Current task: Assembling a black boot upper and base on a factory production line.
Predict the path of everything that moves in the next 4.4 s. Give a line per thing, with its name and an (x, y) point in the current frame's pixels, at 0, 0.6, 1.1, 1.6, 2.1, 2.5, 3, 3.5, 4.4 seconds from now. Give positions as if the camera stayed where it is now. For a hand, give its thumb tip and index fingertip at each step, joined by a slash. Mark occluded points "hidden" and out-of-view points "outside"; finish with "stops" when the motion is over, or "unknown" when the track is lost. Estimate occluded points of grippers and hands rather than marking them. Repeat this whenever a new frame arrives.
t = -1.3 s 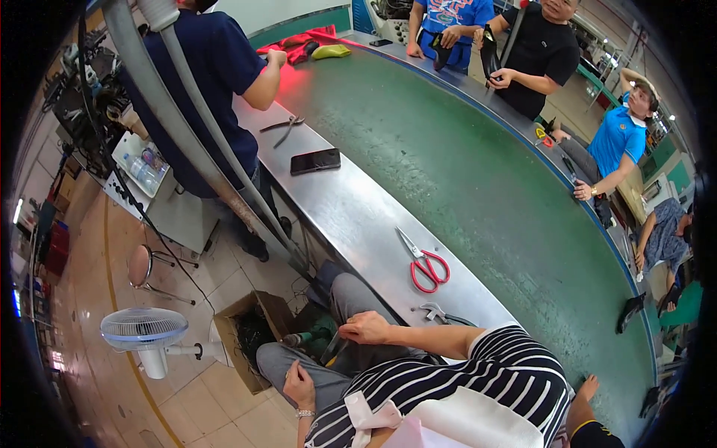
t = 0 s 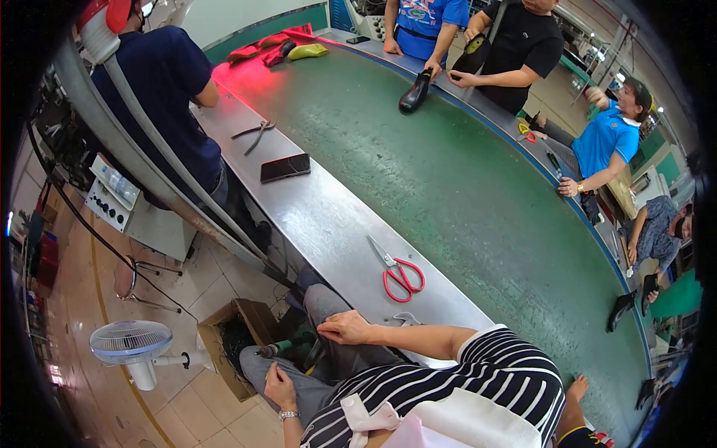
red-handled scissors: (395, 270) (395, 270) (392, 263) (379, 257) (377, 257) (375, 255) hidden hidden hidden
right hand: (324, 334)/(321, 330) (325, 323)/(323, 319) (376, 276)/(381, 253) (361, 270)/(364, 248) (358, 270)/(358, 252) (357, 272)/(356, 255) unknown

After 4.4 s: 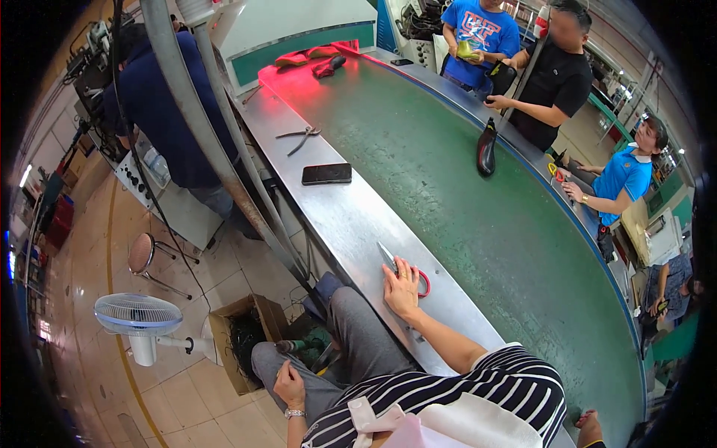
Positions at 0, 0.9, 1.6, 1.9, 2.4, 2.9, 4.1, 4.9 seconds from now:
black ankle boot: (486, 150) (486, 150) (486, 150) (486, 150) (486, 150) (486, 150) (422, 203) (268, 310)
left hand: (289, 367)/(288, 362) (290, 368)/(288, 362) (288, 368)/(286, 362) (287, 367)/(286, 361) (286, 365)/(285, 359) (283, 363)/(281, 358) (306, 336)/(304, 326) (352, 313)/(297, 263)

